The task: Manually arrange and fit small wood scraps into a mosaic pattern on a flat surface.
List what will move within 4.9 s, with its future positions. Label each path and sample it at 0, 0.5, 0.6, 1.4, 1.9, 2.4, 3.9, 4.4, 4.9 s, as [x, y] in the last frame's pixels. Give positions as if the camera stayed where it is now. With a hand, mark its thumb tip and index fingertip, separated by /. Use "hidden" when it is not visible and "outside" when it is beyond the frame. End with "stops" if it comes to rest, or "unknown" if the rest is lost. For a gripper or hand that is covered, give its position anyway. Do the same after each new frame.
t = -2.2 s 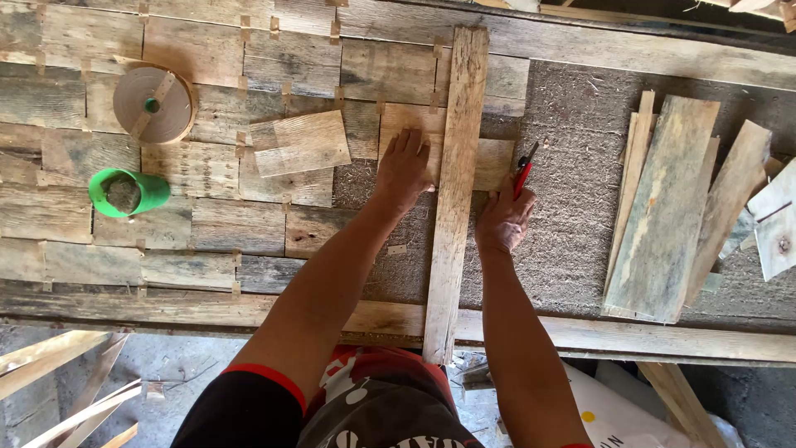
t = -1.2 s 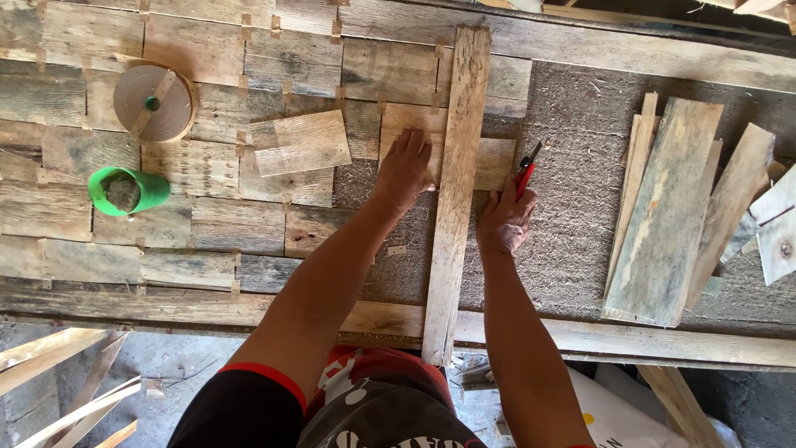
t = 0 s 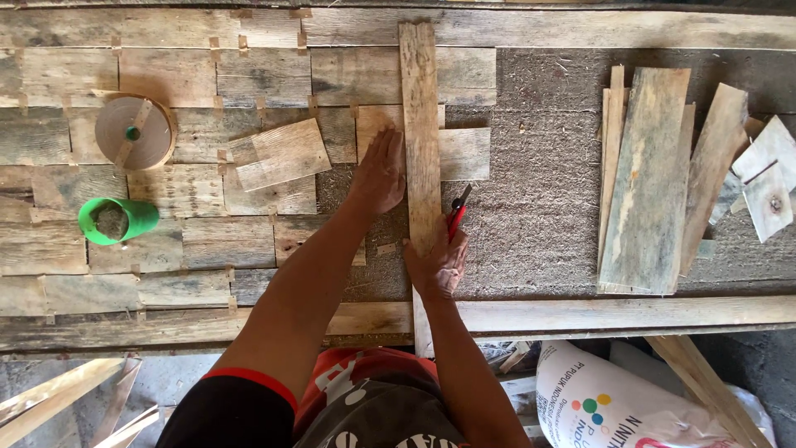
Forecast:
red utility knife: [458, 215] [458, 214] [457, 213] [457, 214] [456, 214] [467, 200] [437, 164] [448, 176] [451, 180]
left hand: [398, 172]/[395, 128] [396, 172]/[407, 136] [395, 171]/[406, 137] [393, 176]/[406, 137] [393, 175]/[406, 137] [392, 176]/[406, 137] [416, 176]/[419, 146] [419, 194]/[416, 152] [418, 195]/[417, 154]
right hand: [406, 245]/[447, 215] [406, 241]/[448, 214] [406, 241]/[447, 213] [405, 240]/[448, 214] [405, 239]/[447, 213] [442, 219]/[454, 202] [432, 193]/[425, 168] [412, 212]/[440, 181] [405, 220]/[441, 185]

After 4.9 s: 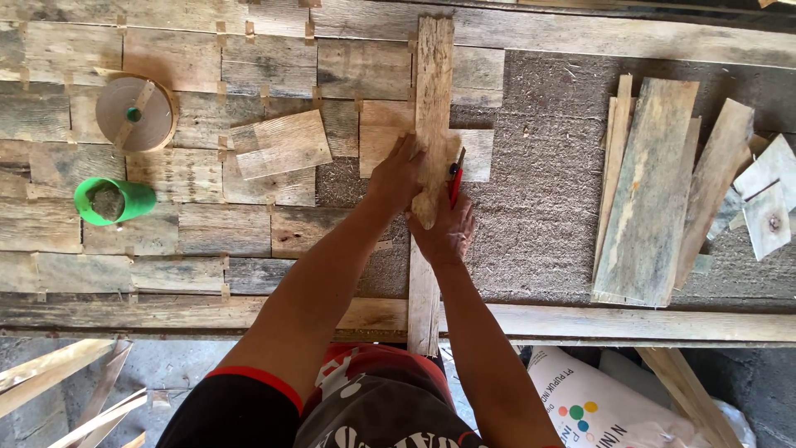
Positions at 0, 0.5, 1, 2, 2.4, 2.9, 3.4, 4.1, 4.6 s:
red utility knife: [456, 179] [456, 178] [457, 177] [459, 178] [457, 158] [454, 151] [451, 165] [448, 207] [458, 150]
left hand: [423, 192]/[424, 150] [422, 192]/[423, 149] [424, 190]/[423, 148] [429, 173]/[423, 148] [430, 164]/[436, 140] stops
right hand: [407, 217]/[446, 183] [408, 218]/[445, 183] [407, 218]/[445, 184] [424, 212]/[446, 181] [455, 188]/[472, 151] [454, 181]/[463, 145] [455, 200]/[458, 162] [450, 246]/[457, 207] [458, 178]/[470, 147]

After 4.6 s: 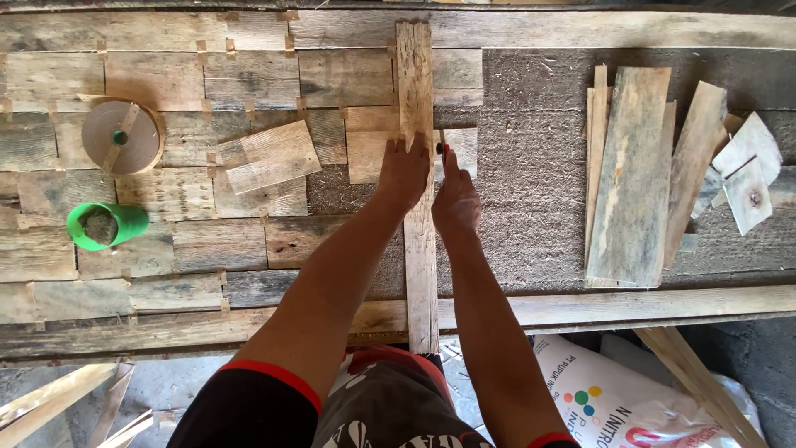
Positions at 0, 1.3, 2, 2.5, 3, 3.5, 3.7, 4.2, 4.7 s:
red utility knife: [444, 153] [437, 190] [448, 168] [436, 149] [436, 172] [435, 191] [436, 193] [443, 194] [436, 147]
right hand: [446, 181]/[455, 149] [444, 227]/[444, 188] [450, 203]/[459, 164] [439, 185]/[443, 145] [443, 206]/[440, 167] [442, 235]/[441, 190] [443, 235]/[443, 192] [452, 222]/[451, 193] [440, 180]/[444, 144]

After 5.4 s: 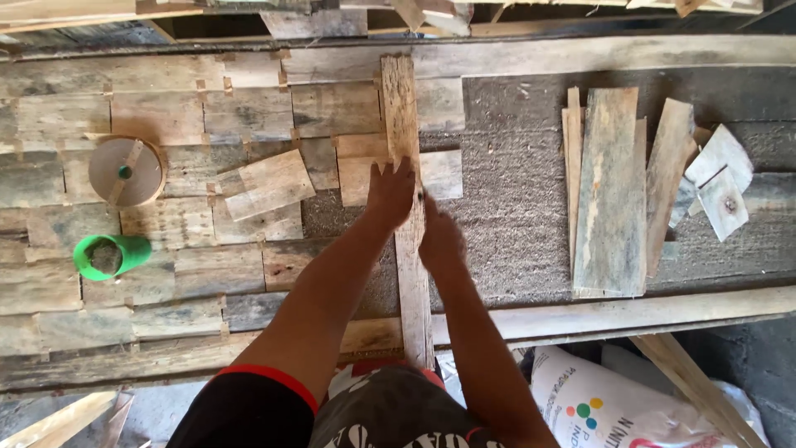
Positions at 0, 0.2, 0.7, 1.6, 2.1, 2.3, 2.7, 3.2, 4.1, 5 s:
long wooden straightedge slat: [408, 212] [407, 213] [415, 213] [487, 221] stops
red utility knife: [424, 198] [430, 243] [444, 238] [452, 158] [447, 160] [448, 161] [448, 158] [454, 157] [633, 242] [625, 261]
tan rectangular veneer piece: [378, 179] [378, 181] [383, 180] [390, 183] [390, 184] [404, 178] [388, 176] [251, 189] stops
small pale square veneer scrap: hidden hidden hidden hidden hidden hidden hidden [432, 179] [461, 166] [461, 166]
long grey-stained veneer sheet: [609, 190] [609, 190] [609, 190] [609, 190] [609, 190] [609, 190] [609, 190] [609, 190] [609, 190] [589, 189]
left hand: [402, 198]/[408, 171] [401, 201]/[408, 167] [408, 206]/[401, 158] [350, 211]/[338, 196] [354, 193]/[351, 192] [377, 186]/[375, 183] [347, 184]/[349, 183] [212, 216]/[215, 214] [453, 214]/[441, 190] [451, 231]/[435, 208]
right hand: [435, 233]/[427, 192] [439, 277]/[434, 237] [398, 273]/[439, 239] [441, 191]/[446, 164] [444, 192]/[437, 159] [440, 191]/[438, 159] [440, 191]/[436, 159] [448, 186]/[444, 159] [571, 243]/[631, 239] [556, 265]/[630, 250]

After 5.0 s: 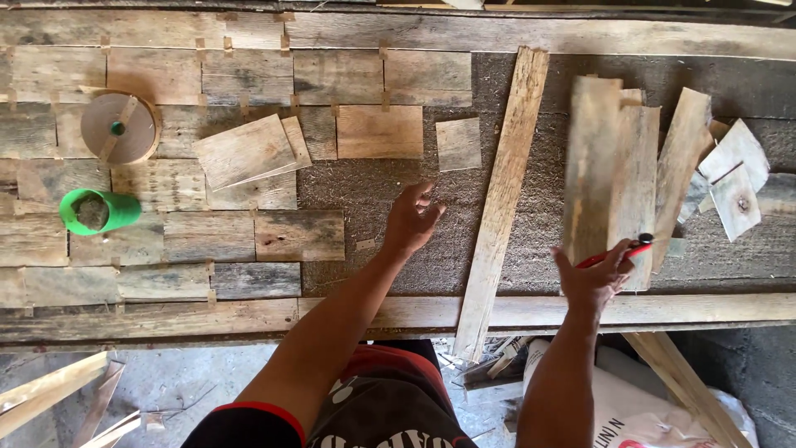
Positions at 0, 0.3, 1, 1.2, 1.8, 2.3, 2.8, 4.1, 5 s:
long wooden straightedge slat: [500, 204] [500, 204] [500, 204] [492, 207] [524, 211] [522, 215] [536, 220] [498, 200] [497, 197]
red utility knife: [626, 251] [550, 232] [534, 237] [519, 247] [545, 257] [542, 257] [544, 264] [500, 249] [500, 248]
long grey-stained veneer sheet: [592, 171] [463, 185] [421, 158] [421, 156] [386, 147] [372, 170] [392, 164] stops
left hand: [444, 206]/[431, 182] [423, 175]/[408, 161] [368, 175]/[366, 174] [365, 174]/[363, 171] [323, 164]/[321, 164] [315, 179]/[311, 176] [334, 179]/[326, 172] [466, 198]/[471, 166] [466, 203]/[468, 168]
right hand: [553, 251]/[632, 241] [493, 269]/[550, 221] [474, 258]/[531, 231] [465, 267]/[516, 242] [496, 267]/[540, 250] [494, 266]/[534, 247] [493, 269]/[537, 256] [451, 264]/[493, 245] [452, 264]/[491, 245]

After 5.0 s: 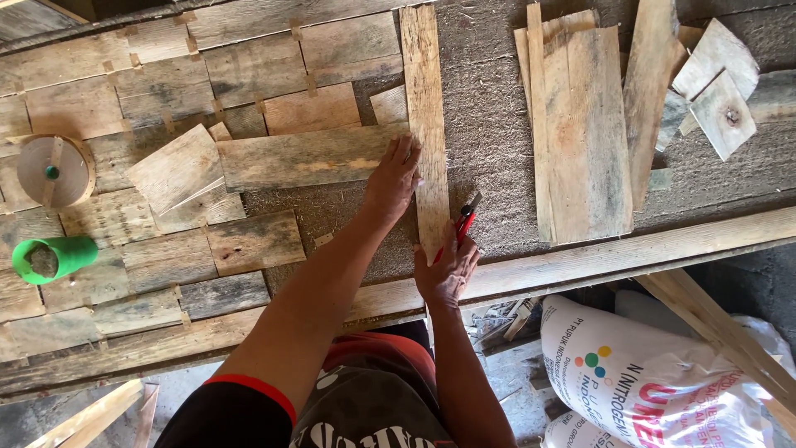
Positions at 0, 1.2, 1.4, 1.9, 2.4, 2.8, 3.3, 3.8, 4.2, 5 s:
long wooden straightedge slat: [430, 174] [429, 174] [429, 175] [428, 176] [431, 177] [429, 181] [429, 178] [429, 185] [441, 179] [462, 183]
red utility knife: [464, 223] [464, 217] [460, 191] [448, 170] [449, 182] [453, 199] [450, 169] [459, 224] [481, 223] [494, 177]
small pale square veneer scrap: [391, 106] [391, 106] [391, 106] [391, 106] [391, 106] [391, 106] [391, 106] [391, 106] [402, 105] [433, 179]
left hand: [424, 181]/[417, 144] [429, 188]/[415, 141] [415, 175]/[417, 145] [417, 176]/[433, 146] [417, 177]/[435, 145] [416, 180]/[434, 147] [414, 178]/[435, 145] [426, 183]/[431, 139] [378, 109]/[390, 91] [430, 161]/[437, 153]
right hand: [418, 248]/[454, 221] [429, 238]/[456, 218] [456, 219]/[452, 191] [452, 200]/[457, 167] [458, 215]/[459, 180] [463, 218]/[462, 191] [457, 196]/[460, 165] [454, 251]/[450, 228] [430, 248]/[473, 224] [453, 192]/[473, 172]

